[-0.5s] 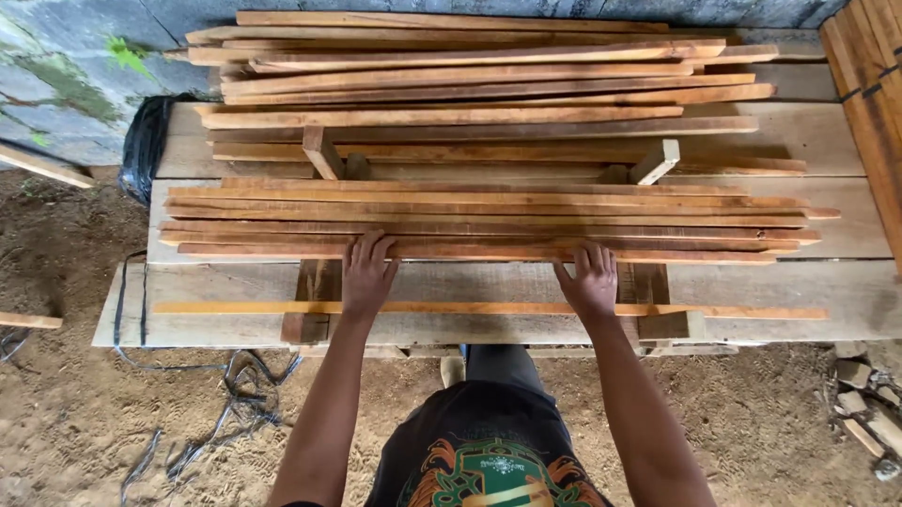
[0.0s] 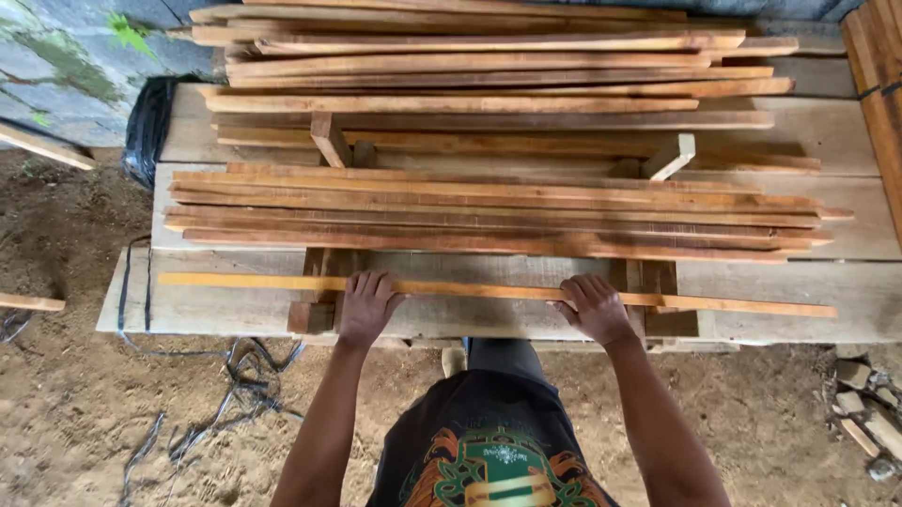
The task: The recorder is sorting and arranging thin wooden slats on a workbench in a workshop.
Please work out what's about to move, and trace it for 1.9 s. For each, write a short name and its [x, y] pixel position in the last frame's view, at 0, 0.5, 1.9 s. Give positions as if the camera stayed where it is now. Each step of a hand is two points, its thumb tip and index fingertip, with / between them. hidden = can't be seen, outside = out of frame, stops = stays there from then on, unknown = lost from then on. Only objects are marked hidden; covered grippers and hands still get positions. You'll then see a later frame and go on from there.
left hand: [406, 293]/[392, 280] [406, 277]/[392, 271] [407, 255]/[403, 239]
right hand: [555, 300]/[564, 290] [549, 282]/[571, 265] [575, 258]/[586, 244]

